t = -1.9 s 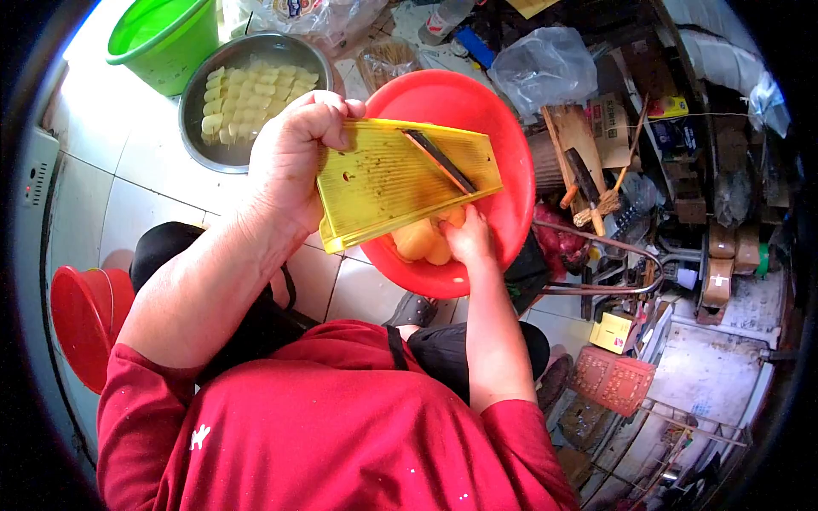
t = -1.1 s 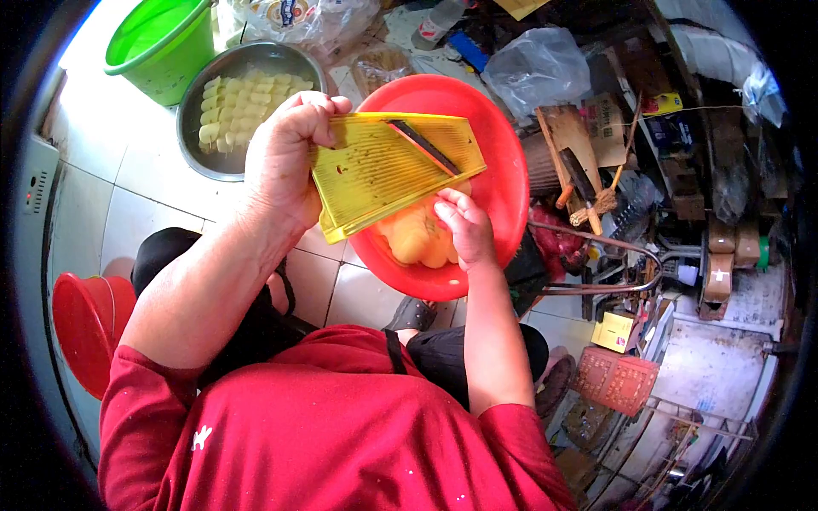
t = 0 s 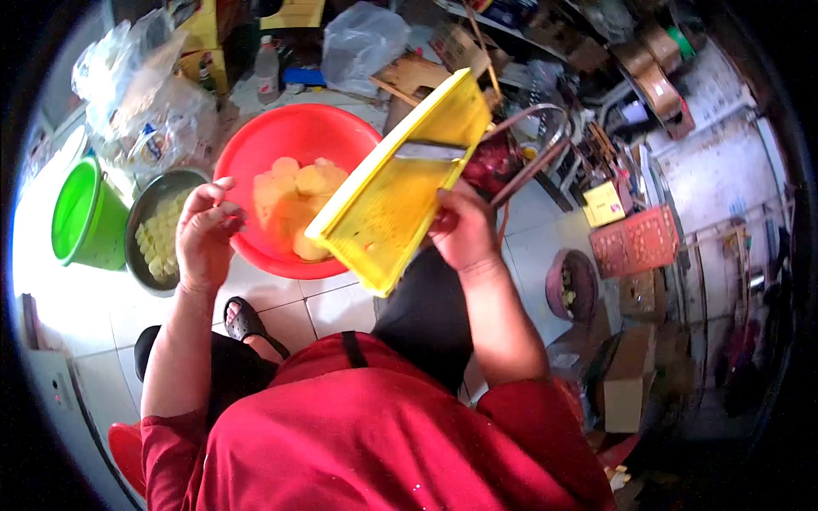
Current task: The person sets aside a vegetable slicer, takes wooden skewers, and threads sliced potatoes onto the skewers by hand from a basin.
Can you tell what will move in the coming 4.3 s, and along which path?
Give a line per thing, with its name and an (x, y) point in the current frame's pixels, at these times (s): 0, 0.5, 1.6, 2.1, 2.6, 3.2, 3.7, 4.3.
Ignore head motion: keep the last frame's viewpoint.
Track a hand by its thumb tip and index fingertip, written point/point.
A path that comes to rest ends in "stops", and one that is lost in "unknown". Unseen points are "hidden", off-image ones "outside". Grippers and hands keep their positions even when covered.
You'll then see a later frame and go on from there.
yellow vegetable slicer: (403, 179) (536, 275) (468, 377) (472, 379) (483, 383) (496, 391) stops
left hand: (214, 211)/(219, 192) (255, 217)/(257, 200) (530, 498)/(554, 471) (486, 397)/(516, 379) (367, 287)/(386, 266) (306, 215)/(315, 199) (292, 224)/(302, 208) (294, 206)/(304, 196)
right hand: (443, 190)/(426, 171) (537, 289)/(537, 277) (485, 366)/(485, 365) (485, 365)/(486, 365) (491, 368)/(491, 369) (483, 347)/(480, 350) (444, 240)/(445, 232) (406, 205)/(405, 201)

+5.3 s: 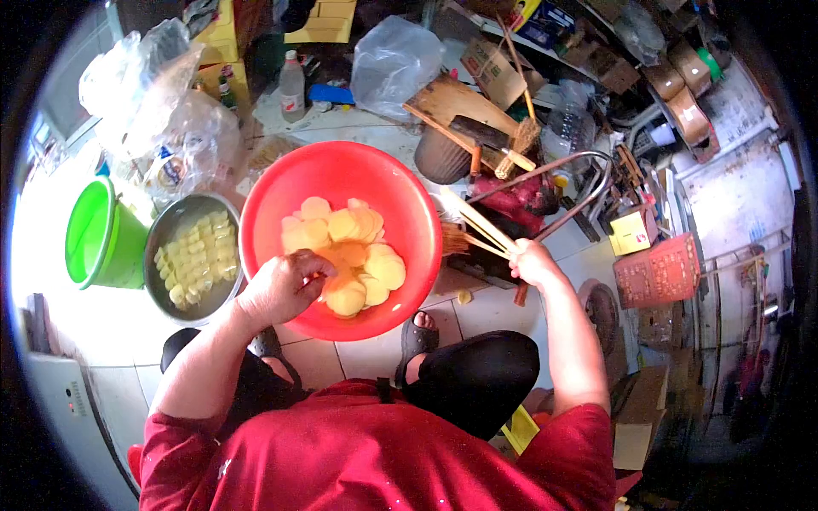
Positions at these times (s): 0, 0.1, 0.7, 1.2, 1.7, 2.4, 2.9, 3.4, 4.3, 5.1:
bunch of wooden skewers: (482, 226) (486, 214) (387, 217) (380, 225) (377, 227) (377, 222) (369, 234) (383, 229) stops
left hand: (318, 283)/(328, 275) (311, 286)/(321, 276) (308, 257)/(316, 244) (299, 240)/(301, 229) (354, 301)/(342, 276) (339, 295)/(337, 281) (335, 296)/(338, 288) (316, 262)/(312, 255) (297, 256)/(294, 249) (303, 250)/(305, 241)
right hand: (509, 255)/(506, 257) (514, 258)/(511, 257) (426, 242)/(423, 238) (413, 243)/(416, 235) (408, 244)/(410, 243) (427, 264)/(428, 264) (417, 272)/(420, 271) (423, 265)/(426, 264) (416, 274)/(420, 274) (411, 280)/(413, 281)

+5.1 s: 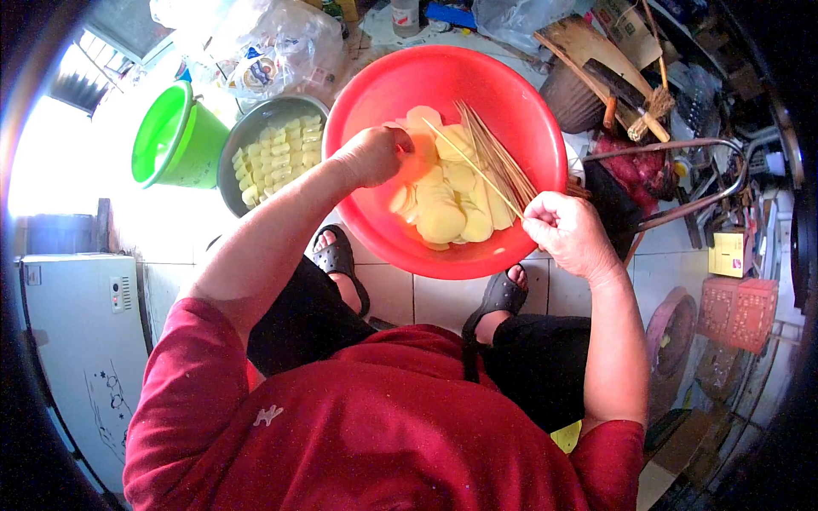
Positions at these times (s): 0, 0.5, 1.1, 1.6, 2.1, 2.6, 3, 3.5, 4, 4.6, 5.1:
single wooden skewer: (473, 167) (479, 163) (491, 187) (469, 166) (471, 163) (471, 166) (469, 169) (452, 130) (535, 139) (495, 128) (520, 157)
potato slice: hidden hidden (449, 161) (411, 96) (405, 86) (413, 100) (416, 104) (490, 200) (536, 190) (497, 181) (521, 204)
left hand: (401, 160)/(406, 151) (446, 222)/(451, 201) (438, 157)/(438, 156) (394, 93)/(400, 86) (391, 87)/(395, 76) (400, 91)/(404, 84) (398, 90)/(404, 84) (474, 187)/(475, 182) (452, 233)/(469, 206) (426, 215)/(447, 197) (447, 182)/(447, 166)
right hand: (529, 223)/(531, 224) (533, 218)/(535, 222) (528, 227)/(527, 230) (517, 232)/(513, 228) (520, 229)/(516, 224) (515, 227)/(512, 216) (508, 232)/(504, 222) (490, 219)/(485, 199) (538, 209)/(535, 202) (501, 182)/(491, 191) (533, 204)/(514, 221)

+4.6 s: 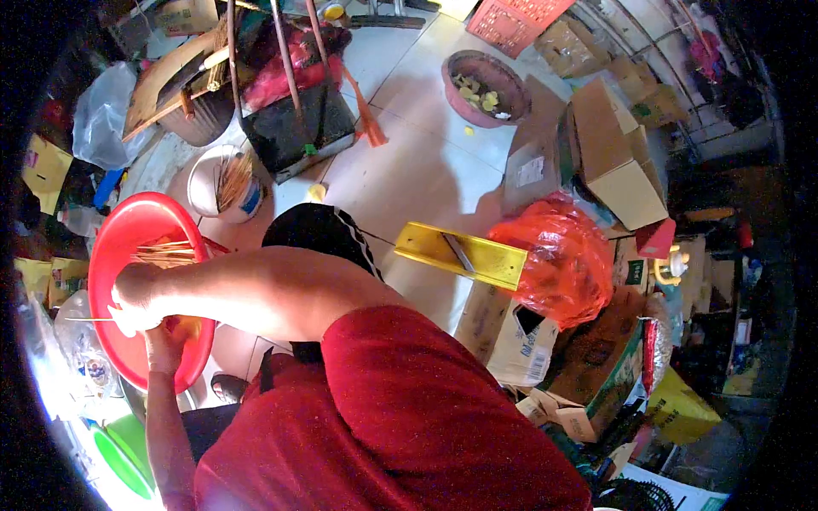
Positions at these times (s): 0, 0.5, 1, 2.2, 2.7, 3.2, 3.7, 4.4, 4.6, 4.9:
single wooden skewer: (92, 319) (94, 327) (121, 320) (131, 329) (105, 294) (121, 275) (135, 287) (140, 305) (143, 319) (136, 332)
potato slice: (124, 319) (124, 325) (145, 318) (155, 334) (132, 299) (159, 288) (172, 300) (178, 321) (178, 329) (176, 339)
potato slice: hidden hidden (94, 322) (95, 345) (122, 313) (139, 279) (152, 292) (159, 311) (158, 322) (154, 335)
left hand: (183, 335)/(176, 312) (154, 318)/(149, 309) (89, 324)/(88, 321) (85, 348)/(84, 342) (120, 319)/(123, 312) (136, 301)/(132, 292) (186, 304)/(180, 292) (175, 323)/(177, 319) (114, 321)/(116, 313) (108, 325)/(105, 314)
right hand: (121, 322)/(134, 320) (121, 320)/(140, 326) (152, 319)/(150, 314) (160, 337)/(154, 331) (159, 322)/(156, 310) (162, 292)/(163, 286) (176, 304)/(176, 298) (187, 328)/(185, 322) (186, 334)/(184, 325) (184, 343)/(186, 330)

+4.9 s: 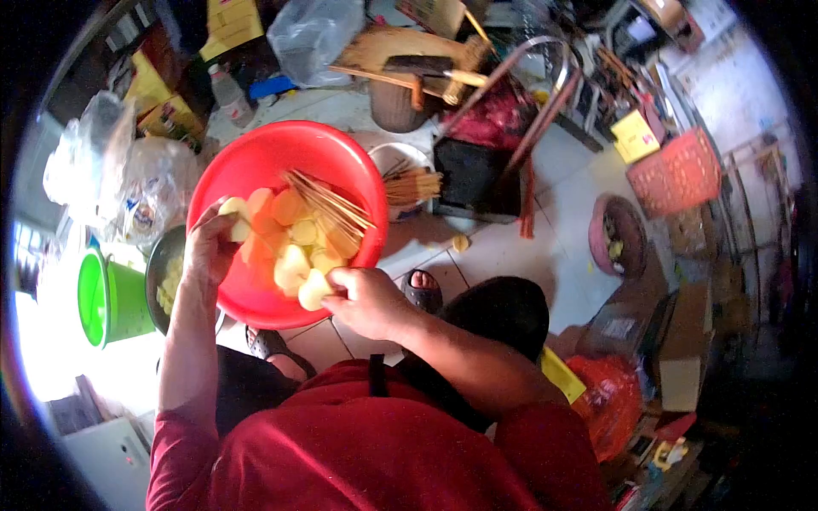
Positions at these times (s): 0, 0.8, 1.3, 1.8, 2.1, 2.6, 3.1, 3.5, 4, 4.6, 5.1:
single wooden skewer: (271, 250) (303, 259) hidden hidden hidden (291, 248) (282, 239) (281, 245) (281, 254) (260, 245) (252, 248)
potato slice: (314, 290) (332, 296) (320, 290) (301, 279) (312, 287) (309, 282) (301, 281) (354, 311) (328, 302) (304, 290) (294, 289)
potato slice: (291, 270) (315, 276) (311, 278) (298, 266) (306, 274) (304, 267) (294, 264) (334, 291) (303, 279) (282, 267) (273, 267)
potato slice: (235, 217) (225, 208) (203, 191) (195, 157) (190, 158) (203, 169) (219, 170) (232, 179) (230, 195) (214, 197) (204, 201)
left hand: (230, 213)/(232, 199) (224, 208)/(223, 197) (210, 205)/(209, 198) (197, 167)/(199, 169) (195, 171)/(199, 164) (215, 176)/(218, 158) (212, 173)/(225, 178) (217, 175)/(224, 174) (219, 189)/(225, 180) (201, 191)/(205, 187) (194, 199)/(192, 193)
right hand: (325, 301)/(331, 290) (337, 300)/(343, 306) (344, 305)/(339, 303) (328, 309)/(326, 295) (341, 313)/(334, 302) (332, 298)/(331, 296) (323, 294)/(323, 287) (374, 322)/(363, 316) (337, 316)/(347, 306) (315, 304)/(312, 292) (303, 305)/(300, 295)

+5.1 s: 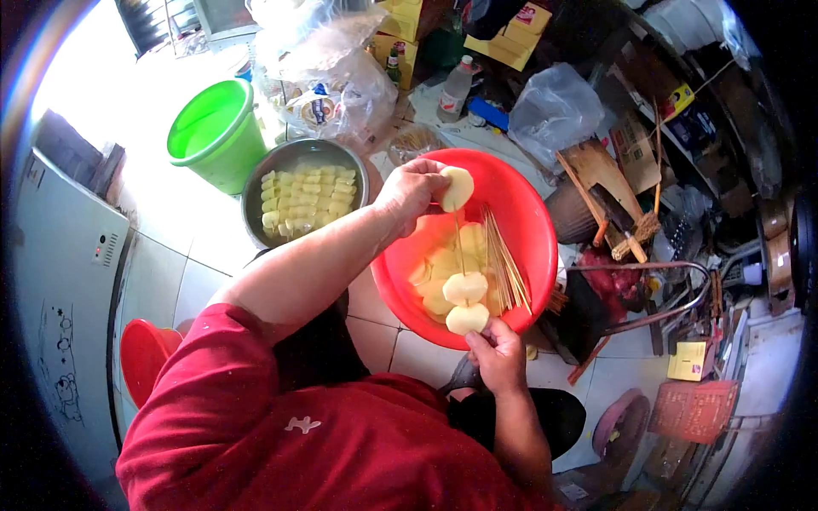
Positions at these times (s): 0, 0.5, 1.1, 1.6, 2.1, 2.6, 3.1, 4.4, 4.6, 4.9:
single wooden skewer: (460, 259) (467, 267) (462, 267) (466, 267) (471, 269) (484, 271) (506, 271) (481, 277) (485, 288) (492, 303)
potato slice: (468, 318) (471, 321) (466, 322) (472, 321) (474, 325) (487, 312) (504, 313) (483, 320) (478, 324) (483, 335)
potato slice: (465, 289) (469, 292) (463, 292) (468, 292) (473, 295) (486, 283) (507, 283) (481, 295) (481, 299) (488, 314)
potato slice: (454, 188) (463, 209) (460, 220) (457, 211) (470, 235) (483, 253) (507, 253) (482, 268) (484, 278) (494, 295)
potato slice: hidden hidden hidden hidden hidden hidden hidden (460, 208) (441, 205) (428, 200)
left hand: (448, 178)/(447, 170) (457, 198)/(458, 200) (454, 201)/(455, 199) (451, 190)/(449, 190) (469, 211)/(467, 219) (481, 226)/(483, 233) (445, 289)/(443, 277) (450, 194)/(455, 196) (436, 186)/(441, 189) (431, 183)/(434, 187)
right hand: (467, 335)/(467, 325) (471, 337)/(471, 326) (466, 336)/(466, 325) (472, 337)/(471, 327) (473, 337)/(472, 327) (488, 327)/(486, 327) (503, 327)/(500, 319) (484, 334)/(482, 333) (479, 337)/(480, 331) (482, 350)/(480, 345)

